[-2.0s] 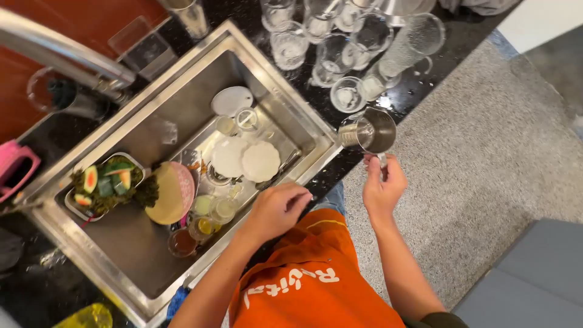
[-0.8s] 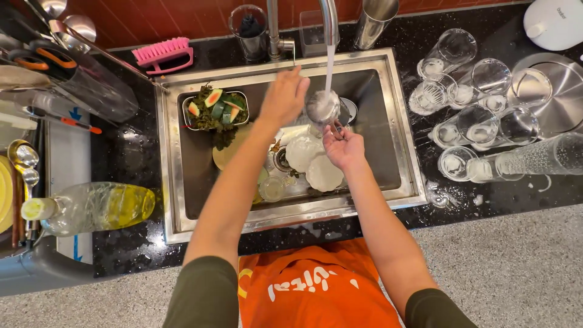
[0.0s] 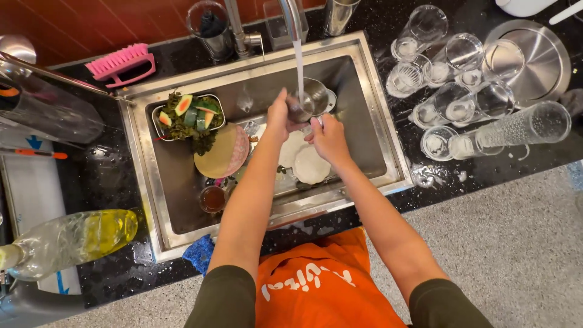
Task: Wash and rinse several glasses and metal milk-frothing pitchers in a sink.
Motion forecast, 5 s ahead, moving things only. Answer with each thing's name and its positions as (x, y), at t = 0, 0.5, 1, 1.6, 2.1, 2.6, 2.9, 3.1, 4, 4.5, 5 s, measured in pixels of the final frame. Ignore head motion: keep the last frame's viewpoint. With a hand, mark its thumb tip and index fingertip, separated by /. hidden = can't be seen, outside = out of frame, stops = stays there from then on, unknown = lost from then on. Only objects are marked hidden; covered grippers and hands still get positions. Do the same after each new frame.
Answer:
stainless steel milk pitcher: (307, 100) (297, 106) (286, 103) (282, 99) (280, 96) (283, 95) (278, 89) (281, 88) (303, 95) (291, 101) (285, 104)
left hand: (283, 89)/(295, 98) (276, 93)/(278, 87) (255, 95)/(273, 89) (262, 98)/(265, 82) (253, 87)/(263, 81) (260, 80)/(278, 92) (247, 82)/(275, 82) (253, 80)/(281, 84) (274, 83)/(292, 93) (264, 95)/(273, 117) (279, 100)/(261, 71)
right hand: (312, 119)/(315, 128) (312, 105)/(305, 104) (306, 96)/(298, 94) (310, 82)/(297, 82) (307, 85)/(300, 76) (288, 101)/(294, 72) (313, 85)/(304, 69) (322, 85)/(306, 75) (314, 97)/(315, 85) (309, 89)/(307, 95) (310, 81)/(283, 88)

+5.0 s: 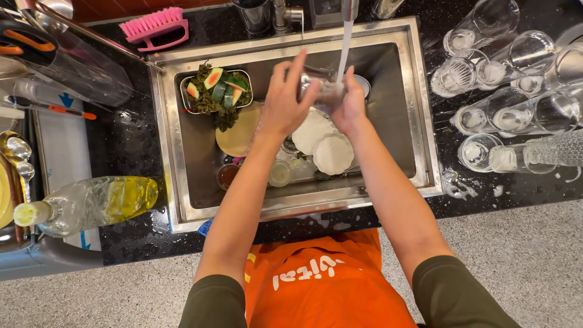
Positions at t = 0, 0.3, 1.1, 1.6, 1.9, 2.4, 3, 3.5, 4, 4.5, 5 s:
stainless steel milk pitcher: (322, 89) (325, 87) (328, 88) (333, 98) (352, 97) (325, 106) (347, 121) (351, 123) (331, 159) (315, 209) outside
left hand: (317, 85)/(302, 50) (318, 73)/(301, 61) (313, 73)/(306, 56) (334, 62)/(330, 71) (360, 71)/(344, 77) (308, 71)/(301, 82) (301, 6)/(314, 13) (310, 59)/(326, 67) (357, 186)/(320, 138) (327, 214)/(297, 182) outside
right hand: (352, 67)/(320, 72) (346, 72)/(338, 65) (350, 67)/(333, 69) (349, 86)/(327, 86) (369, 90)/(357, 94) (327, 91)/(337, 83) (360, 95)/(340, 100) (375, 115)/(346, 111) (378, 132)/(359, 118) (363, 163)/(352, 164) outside

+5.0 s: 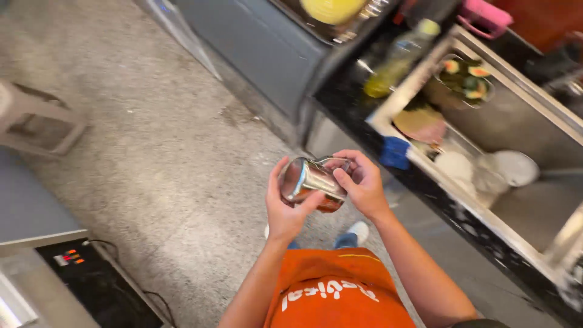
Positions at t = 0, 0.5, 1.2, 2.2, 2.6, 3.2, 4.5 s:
stainless steel milk pitcher: (312, 185) (193, 134) outside outside outside outside outside
left hand: (325, 196)/(293, 158) (172, 132)/(173, 113) outside outside outside outside outside
right hand: (336, 172)/(336, 157) (220, 111)/(216, 109) outside outside outside outside outside

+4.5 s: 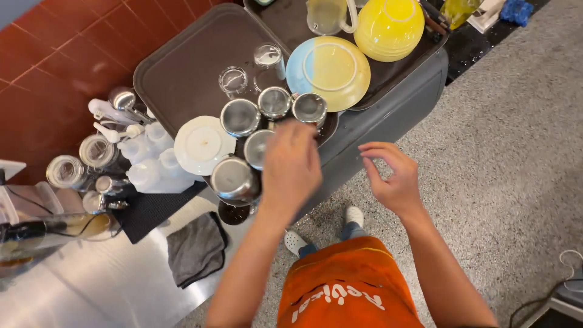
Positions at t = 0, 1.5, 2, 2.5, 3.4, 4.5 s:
left hand: (312, 142)/(311, 130) outside outside unknown
right hand: (365, 161)/(364, 154) (556, 103)/(562, 91) outside outside outside outside

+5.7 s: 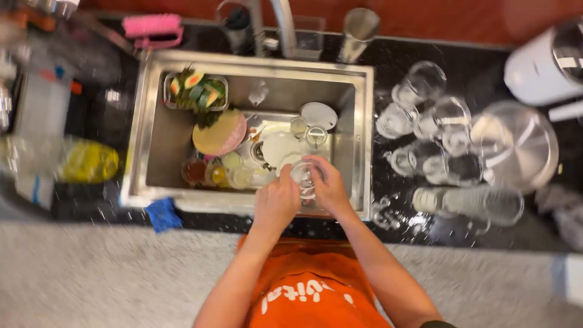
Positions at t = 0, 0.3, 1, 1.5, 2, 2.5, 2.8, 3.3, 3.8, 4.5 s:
small clear glass bowl: (306, 177) (293, 171) (294, 129) (292, 112) (301, 110) (301, 106) (295, 100) (291, 103) (290, 105) (289, 108)
small clear glass dish: (306, 177) (295, 169) (296, 130) (296, 112) (306, 110) (327, 109) (320, 122) (317, 128) stops
chrome faucet lever: (272, 42) (272, 42) (277, 31) (271, 43) stops
left hand: (291, 178)/(288, 163) (279, 161)/(271, 154) (286, 55)/(286, 44) (282, 92)/(283, 86) (285, 96)/(305, 96) (303, 102)/(308, 92) (285, 95)/(300, 85) (284, 89)/(301, 87) (284, 86)/(300, 90) (292, 98)/(290, 95)
right hand: (310, 168)/(304, 158) (297, 158)/(288, 152) (303, 120)/(297, 117) (301, 102)/(296, 99) (314, 97)/(307, 97) (331, 105)/(331, 100) (324, 116)/(321, 109) (331, 103)/(313, 117) (334, 114)/(316, 120) (330, 115)/(309, 110)

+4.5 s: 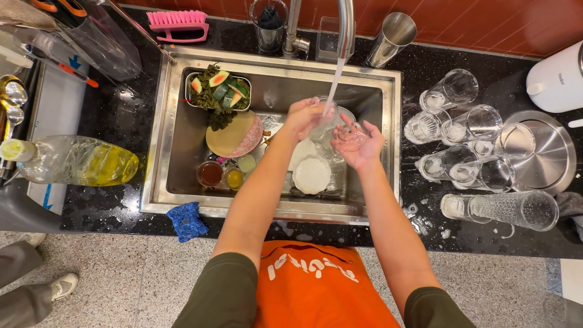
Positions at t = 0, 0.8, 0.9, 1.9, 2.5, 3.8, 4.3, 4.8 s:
small clear glass bowl: (320, 114) (283, 121) (288, 121) (314, 105) (317, 67) (287, 233) outside outside
small clear glass dish: (351, 138) (322, 120) (325, 121) (349, 135) (337, 146) (315, 208) outside outside
left hand: (324, 104)/(320, 100) (278, 116)/(281, 115) (286, 119)/(284, 113) (316, 99)/(318, 80) (324, 49)/(322, 55) (290, 223)/(288, 211) outside outside
right hand: (365, 122)/(342, 116) (323, 114)/(317, 99) (324, 117)/(323, 96) (363, 119)/(343, 116) (350, 128)/(330, 125) (305, 205)/(300, 190) outside/(213, 327) outside

